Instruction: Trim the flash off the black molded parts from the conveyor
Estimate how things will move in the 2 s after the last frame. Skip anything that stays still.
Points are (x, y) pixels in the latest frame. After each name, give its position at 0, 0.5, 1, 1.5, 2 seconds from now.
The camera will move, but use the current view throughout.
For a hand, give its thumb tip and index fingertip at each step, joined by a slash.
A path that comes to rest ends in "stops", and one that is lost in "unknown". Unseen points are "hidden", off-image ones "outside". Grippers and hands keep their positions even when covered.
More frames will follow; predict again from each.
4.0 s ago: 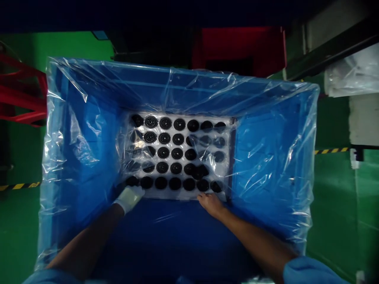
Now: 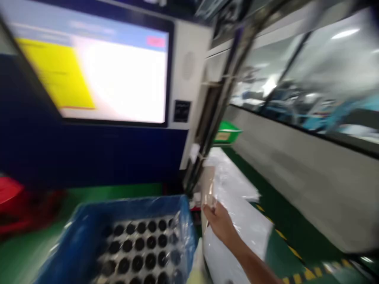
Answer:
white plastic-wrapped sheet: (234, 233) (129, 266) (129, 270) (130, 275) (134, 279)
right hand: (203, 203)/(203, 207) (142, 262)/(149, 244) (151, 259)/(155, 245) (161, 253)/(164, 243) (164, 223)/(168, 215)

